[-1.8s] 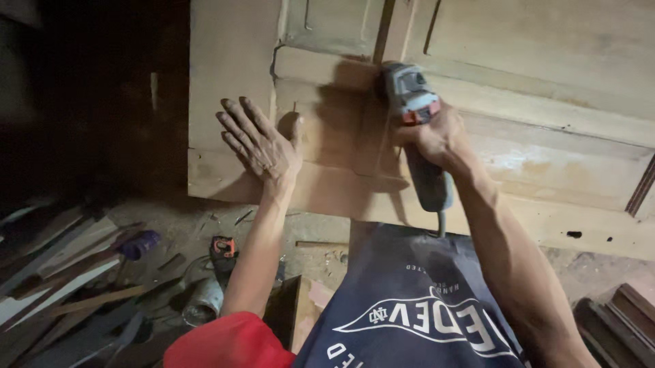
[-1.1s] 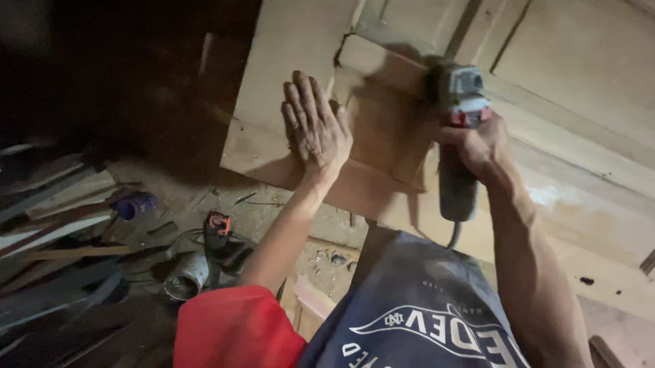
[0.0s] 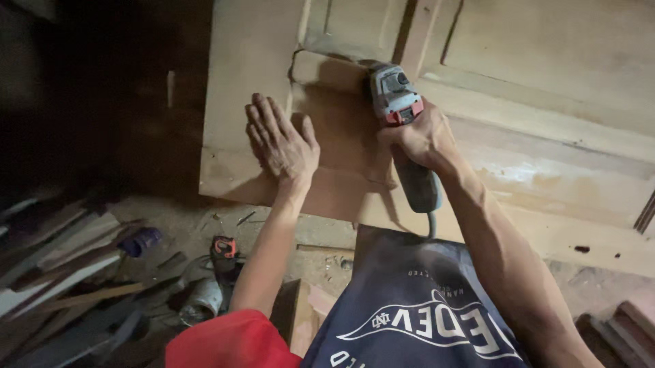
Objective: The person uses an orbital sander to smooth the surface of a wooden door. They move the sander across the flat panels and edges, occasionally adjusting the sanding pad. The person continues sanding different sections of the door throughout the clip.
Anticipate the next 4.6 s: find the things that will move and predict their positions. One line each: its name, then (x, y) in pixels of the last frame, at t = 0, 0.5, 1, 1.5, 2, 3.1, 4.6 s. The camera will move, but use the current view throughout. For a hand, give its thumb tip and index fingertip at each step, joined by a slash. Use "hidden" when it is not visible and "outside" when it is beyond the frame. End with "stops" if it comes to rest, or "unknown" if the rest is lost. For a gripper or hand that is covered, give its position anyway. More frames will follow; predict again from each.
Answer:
grey and orange corded sander: (407, 131) (475, 147) (523, 172) (425, 206) (449, 135) (429, 181) (486, 23)
left hand: (305, 118)/(269, 99) (308, 117)/(270, 96) (305, 121)/(271, 101) (323, 169)/(300, 156) (326, 168)/(300, 154) (327, 166)/(297, 153) (365, 42)/(351, 11)
right hand: (384, 138)/(394, 118) (454, 153)/(462, 135) (506, 168)/(512, 153) (414, 221)/(409, 188) (434, 147)/(426, 134) (424, 200)/(415, 166) (480, 31)/(465, 21)

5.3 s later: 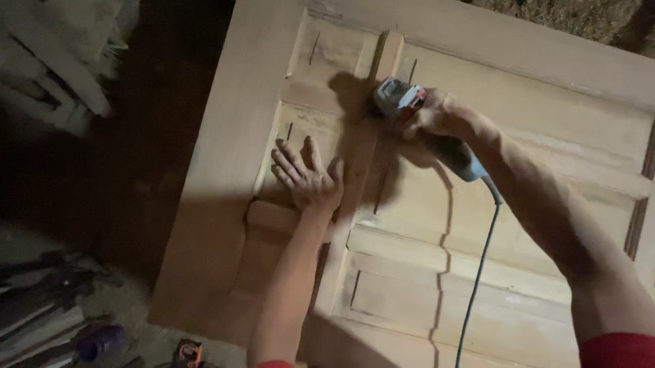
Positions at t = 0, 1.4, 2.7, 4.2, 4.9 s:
grey and orange corded sander: (428, 123) (415, 116) (429, 126) (329, 112) (310, 111)
left hand: (339, 156)/(306, 134) (338, 152)/(307, 131) (339, 160)/(310, 136) (329, 154)/(299, 141) (324, 156)/(296, 139)
right hand: (410, 119)/(399, 113) (395, 99)/(397, 95) (415, 125)/(420, 107) (313, 111)/(313, 105) (290, 109)/(294, 103)

